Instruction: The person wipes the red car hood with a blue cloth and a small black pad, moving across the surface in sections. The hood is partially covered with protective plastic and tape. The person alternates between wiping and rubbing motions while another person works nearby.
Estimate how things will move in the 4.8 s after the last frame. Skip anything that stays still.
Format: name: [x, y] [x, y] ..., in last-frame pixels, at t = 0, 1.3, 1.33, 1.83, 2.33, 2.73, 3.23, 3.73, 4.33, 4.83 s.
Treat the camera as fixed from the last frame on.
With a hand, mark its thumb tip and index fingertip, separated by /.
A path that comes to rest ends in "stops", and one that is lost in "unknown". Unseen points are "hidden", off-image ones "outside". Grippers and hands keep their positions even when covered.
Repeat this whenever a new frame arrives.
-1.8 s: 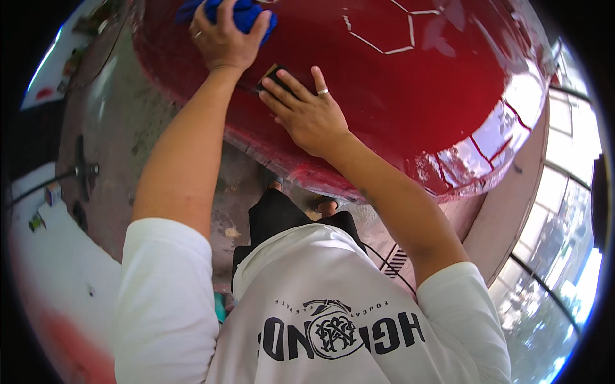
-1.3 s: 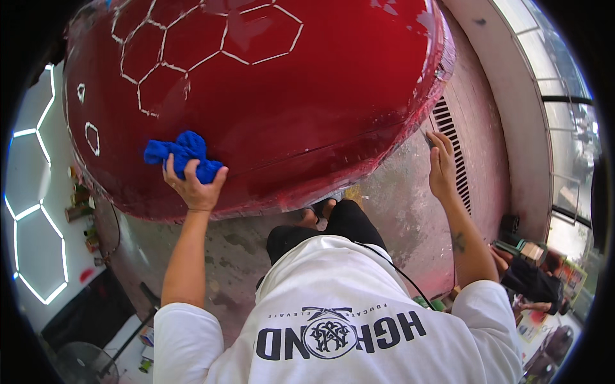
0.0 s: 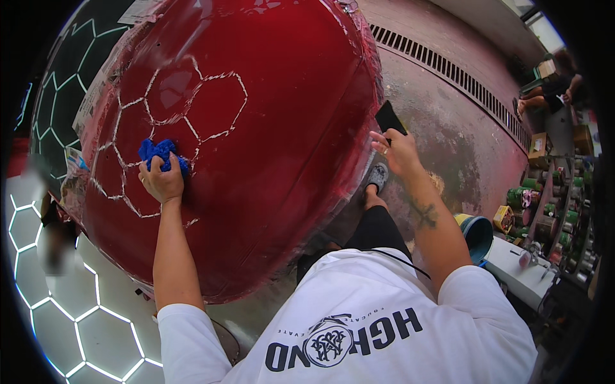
blue cloth: [161, 156] [153, 165] [154, 161] [156, 159] [154, 160] [159, 153] [142, 203] [132, 214] stops
small black sanding pad: [391, 120] [342, 78] [349, 67] [350, 68] [363, 44] [324, 88] [238, 241] [246, 230] [249, 229] [298, 133]
left hand: [173, 151]/[165, 161] [164, 164]/[155, 176] [164, 162]/[156, 174] [166, 159]/[156, 170] [164, 160]/[155, 171] [167, 149]/[154, 140] [155, 208]/[138, 194] [145, 218]/[128, 206] stops
right hand: [385, 130]/[388, 120] [329, 97]/[347, 82] [337, 83]/[355, 71] [339, 85]/[356, 69] [358, 41]/[368, 27] [310, 95]/[324, 77] [229, 252]/[236, 234] [235, 236]/[249, 220] [239, 235]/[249, 217] [288, 145]/[303, 124]

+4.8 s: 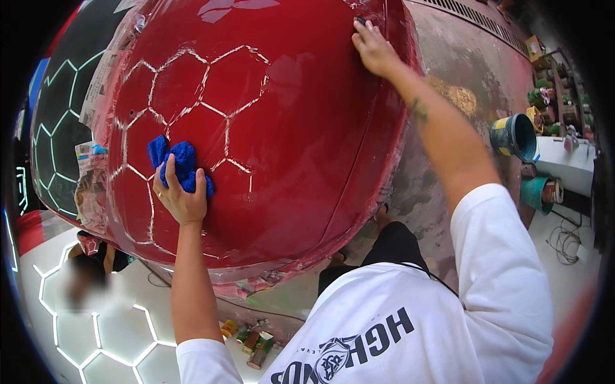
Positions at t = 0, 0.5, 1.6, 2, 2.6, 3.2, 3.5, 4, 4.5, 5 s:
blue cloth: [179, 165] [182, 155] [176, 204] [160, 175] [158, 179] [159, 179] [158, 183] [159, 184] [160, 177] [161, 176]
small black sanding pad: [361, 26] hidden [334, 210] [317, 203] [309, 223] [346, 136] [361, 76] [364, 54] [334, 183] [313, 219]
left hand: [199, 168]/[172, 152] [209, 156]/[177, 141] [188, 205]/[179, 202] [169, 174]/[156, 167] [168, 177]/[155, 170] [169, 180]/[156, 173] [167, 189]/[155, 180] [167, 195]/[156, 183] [174, 178]/[159, 170] [177, 177]/[162, 167]
right hand: [357, 36]/[360, 21] [357, 243]/[351, 219] [330, 228]/[344, 207] [309, 221]/[328, 200] [306, 230]/[326, 210] [338, 152]/[359, 130] [354, 89]/[373, 73] [360, 66]/[373, 53] [326, 199]/[345, 178] [299, 230]/[322, 215]

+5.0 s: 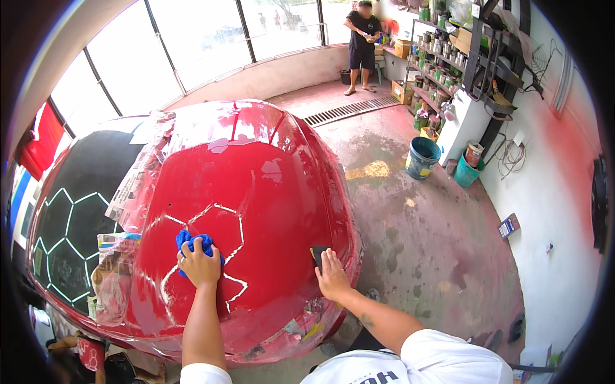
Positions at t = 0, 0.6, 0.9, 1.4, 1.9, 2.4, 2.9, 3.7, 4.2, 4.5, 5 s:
small black sanding pad: [320, 256] [313, 257] [323, 258] [318, 211] [300, 154] [305, 173] [324, 252] [324, 249] [319, 262] [322, 223] [320, 261]
left hand: [212, 248]/[199, 240] [210, 247]/[198, 238] [209, 247]/[196, 238] [207, 251]/[196, 241] [202, 261]/[193, 248] [201, 260]/[192, 248] [208, 245]/[196, 236] [211, 243]/[196, 233] [207, 246]/[193, 236] stops
right hand: [315, 270]/[325, 252] [312, 266]/[324, 249] [325, 269]/[330, 250] [317, 221]/[323, 206] [301, 157]/[305, 152] [306, 181]/[309, 170] [324, 269]/[330, 251] [320, 262]/[330, 246] [318, 269]/[326, 252] [324, 237]/[327, 225] [321, 271]/[327, 252]

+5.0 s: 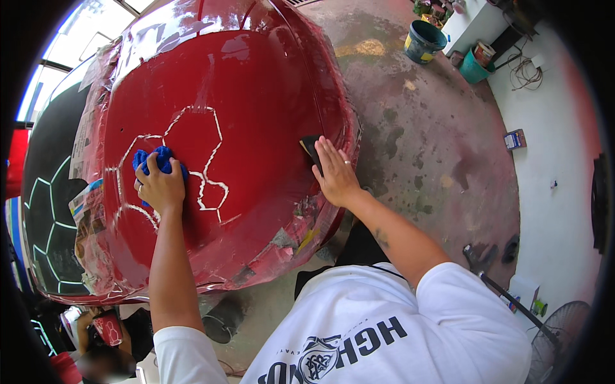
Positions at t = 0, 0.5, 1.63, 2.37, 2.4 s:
small black sanding pad: [311, 148] [292, 64] [283, 38] [305, 157] [301, 161]
left hand: [170, 158]/[154, 151] [169, 173]/[154, 163] [167, 180]/[153, 167] [176, 159]/[160, 153] [176, 159]/[159, 153]
right hand: [314, 161]/[320, 136] [294, 75]/[298, 60] [290, 48]/[289, 35] [306, 175]/[314, 147] [302, 179]/[311, 152]

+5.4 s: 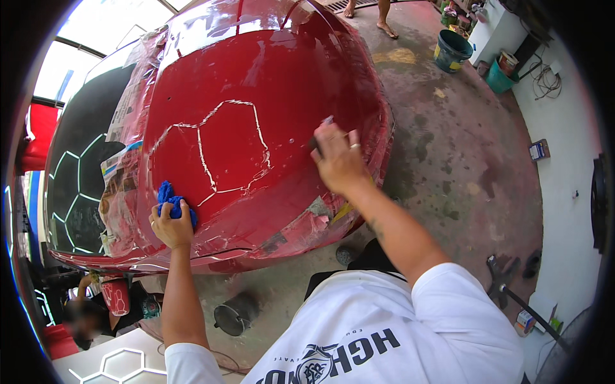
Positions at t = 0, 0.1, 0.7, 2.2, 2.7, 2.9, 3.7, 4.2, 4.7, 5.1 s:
blue cloth: [175, 204] [177, 193] [176, 195] [177, 194] [173, 212] [172, 214] [174, 198] [175, 197] [209, 179] [276, 51]
small black sanding pad: [318, 142] [352, 112] [325, 143] [356, 116] [334, 45] [328, 25] [363, 111] [361, 139] [425, 114] [412, 104]
left hand: [182, 196]/[174, 202] [182, 191]/[174, 196] [182, 191]/[174, 195] [183, 194]/[176, 200] [178, 211]/[172, 215] [175, 214]/[169, 217] [179, 193]/[170, 197] [180, 193]/[171, 196] [235, 173]/[221, 173] [298, 55]/[288, 56]
right hand: [307, 163]/[309, 136] [343, 120]/[351, 104] [316, 147]/[329, 127] [351, 121]/[359, 104] [333, 49]/[336, 40] [324, 27]/[327, 22] [358, 118]/[360, 101] [356, 143]/[364, 123] [431, 106]/[431, 107] [423, 97]/[424, 89]

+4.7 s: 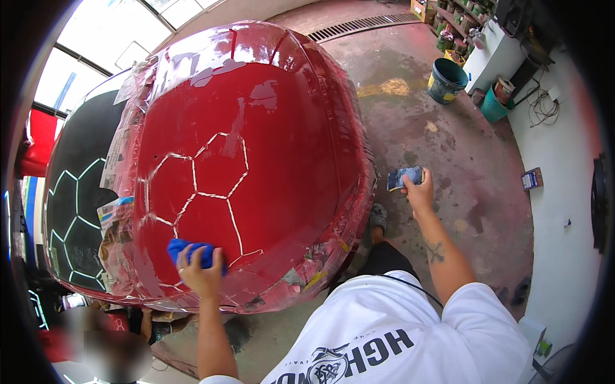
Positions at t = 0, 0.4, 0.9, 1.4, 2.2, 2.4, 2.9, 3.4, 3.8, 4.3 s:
blue cloth: [195, 254] [252, 120] [231, 157] [160, 241] [161, 251] [160, 253] [161, 244] stops
small black sanding pad: [405, 179] [392, 167] [396, 158] [358, 173] [304, 98] [300, 73] [319, 156] [326, 192] [328, 169] [328, 191]
left hand: [217, 249]/[205, 248] [274, 123]/[264, 124] [243, 160]/[233, 163] [171, 238]/[154, 234] [169, 250]/[157, 245] [168, 254]/[156, 247] [169, 241]/[156, 237] stops
right hand: [410, 170]/[411, 169] [403, 160]/[405, 149] [404, 159]/[410, 159] [358, 185]/[358, 172] [301, 110]/[303, 97] [295, 79]/[299, 71] [317, 174]/[318, 154] [323, 211]/[327, 188] [327, 190]/[334, 169] [329, 204]/[335, 182]

